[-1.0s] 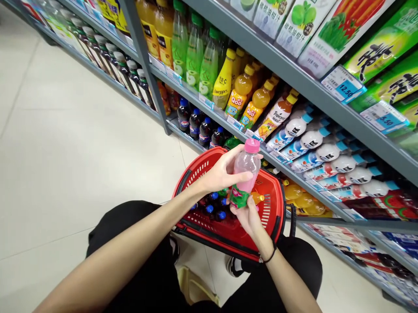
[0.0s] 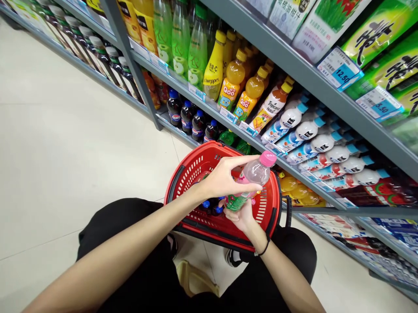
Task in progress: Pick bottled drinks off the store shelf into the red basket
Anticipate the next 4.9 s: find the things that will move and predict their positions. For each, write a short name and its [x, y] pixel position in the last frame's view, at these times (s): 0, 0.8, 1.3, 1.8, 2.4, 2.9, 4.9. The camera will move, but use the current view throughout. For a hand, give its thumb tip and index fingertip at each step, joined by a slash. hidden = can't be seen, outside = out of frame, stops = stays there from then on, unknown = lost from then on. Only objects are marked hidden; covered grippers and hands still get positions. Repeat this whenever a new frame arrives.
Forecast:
pink drink bottle with pink cap and pink-green label: [249, 182] [247, 181] [231, 162] [230, 163] [233, 163] [247, 171] hidden
left hand: [261, 191]/[263, 157] [260, 186]/[258, 158] [230, 138]/[237, 129] [223, 131]/[235, 132] [223, 131]/[236, 133] [247, 159]/[243, 156] unknown
right hand: [243, 187]/[226, 200] [241, 187]/[224, 199] [245, 186]/[234, 184] [244, 192]/[249, 179] [244, 194]/[258, 183] [267, 184]/[261, 179] unknown

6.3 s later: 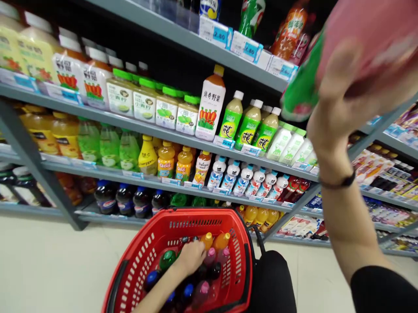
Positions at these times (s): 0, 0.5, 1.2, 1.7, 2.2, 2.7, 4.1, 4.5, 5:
pink drink bottle with pink cap and pink-green label: [356, 52] [201, 225] [188, 229] [186, 227] [187, 226] [178, 236] [172, 244] [174, 242] [178, 239]
left hand: [204, 248]/[202, 252] [206, 220]/[200, 215] [192, 222]/[188, 207] [189, 223]/[190, 208] [195, 225]/[191, 205] [181, 226]/[184, 210] [165, 217]/[183, 207] [155, 215]/[184, 207] [149, 214]/[184, 210]
right hand: [331, 39]/[338, 27] [198, 241]/[206, 216] [195, 241]/[183, 252] [194, 244]/[190, 244] [193, 244]/[200, 236] [190, 255]/[182, 256] [182, 274]/[179, 271] [180, 276]/[194, 259] [185, 262]/[201, 243]

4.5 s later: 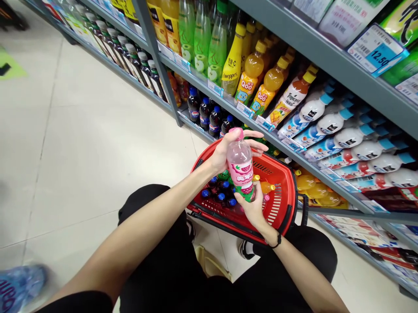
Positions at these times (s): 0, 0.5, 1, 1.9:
pink drink bottle with pink cap and pink-green label: [241, 167] [244, 166] [247, 160] [263, 165]
left hand: [240, 128]/[263, 138] [234, 125]/[262, 141] [240, 122]/[262, 135] [261, 152]/[266, 141]
right hand: [235, 194]/[247, 188] [240, 186]/[257, 181] [246, 186]/[252, 183] [272, 180]/[255, 196]

